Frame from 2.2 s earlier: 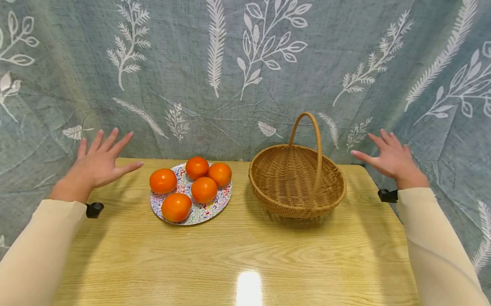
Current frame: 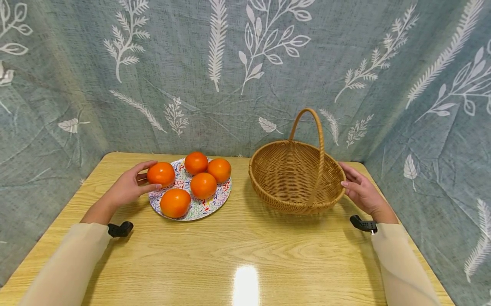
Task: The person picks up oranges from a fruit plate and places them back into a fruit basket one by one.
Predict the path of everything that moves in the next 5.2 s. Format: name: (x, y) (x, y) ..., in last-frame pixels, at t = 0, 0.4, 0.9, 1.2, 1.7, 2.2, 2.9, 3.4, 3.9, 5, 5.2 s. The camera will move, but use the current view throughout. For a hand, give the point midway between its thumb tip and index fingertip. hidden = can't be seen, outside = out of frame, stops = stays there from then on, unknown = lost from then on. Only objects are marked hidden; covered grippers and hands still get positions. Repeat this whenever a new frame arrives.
orange: (161, 175) (162, 175) (162, 174) (161, 174) (161, 165) (179, 154) (217, 150) (243, 149) (271, 148) (309, 150) (312, 155)
left hand: (153, 173) (154, 171) (153, 170) (153, 170) (152, 162) (170, 150) (207, 146) (231, 144) (259, 143) (296, 147) (300, 151)

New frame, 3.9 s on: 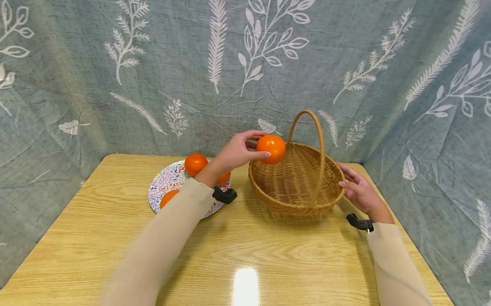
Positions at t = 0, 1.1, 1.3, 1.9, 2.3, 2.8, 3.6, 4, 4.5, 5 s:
orange: (271, 149) (307, 150) (311, 154) (312, 168) (311, 174) (305, 181) (281, 179) stops
left hand: (259, 144) (295, 148) (299, 153) (303, 166) (303, 174) (301, 175) (294, 168) (271, 163) (234, 174) (195, 193)

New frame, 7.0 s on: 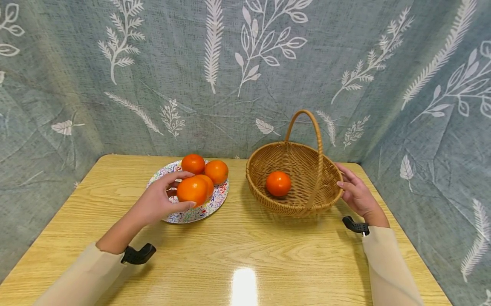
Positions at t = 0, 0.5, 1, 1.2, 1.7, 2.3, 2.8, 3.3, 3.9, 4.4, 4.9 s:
orange: (192, 192) (216, 174) (238, 161) (247, 156) (272, 151) (300, 145) (305, 156) (305, 167) (306, 178) (302, 181) (296, 181)
left hand: (188, 189) (208, 171) (230, 157) (239, 152) (262, 145) (289, 140) (295, 153) (296, 165) (297, 174) (295, 174) (296, 165)

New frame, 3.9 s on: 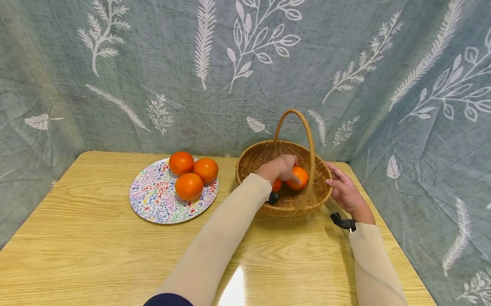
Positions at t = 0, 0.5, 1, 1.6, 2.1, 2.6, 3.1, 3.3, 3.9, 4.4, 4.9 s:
orange: (297, 178) (293, 181) (288, 181) stops
left hand: (288, 174) (286, 174) (287, 165) (278, 161) (240, 166) (211, 175) (191, 185) (186, 186) (182, 183) stops

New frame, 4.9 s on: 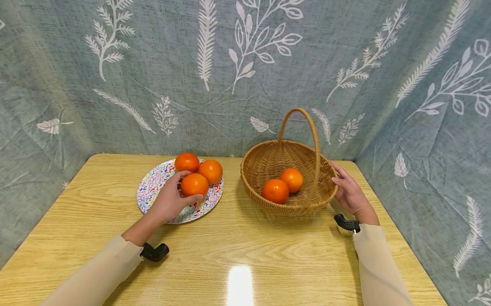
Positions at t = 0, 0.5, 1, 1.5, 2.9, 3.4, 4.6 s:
orange: (195, 186) (193, 179) (208, 170) (233, 162) (280, 147) (285, 152) (280, 168)
left hand: (189, 183) (188, 175) (201, 166) (226, 159) (272, 143) (277, 150) (269, 166)

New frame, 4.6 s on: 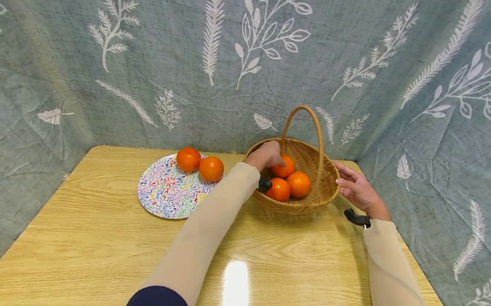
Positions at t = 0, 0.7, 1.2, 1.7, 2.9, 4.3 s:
left hand: (272, 164) (271, 155) (253, 150) (222, 153) (181, 159) (177, 153)

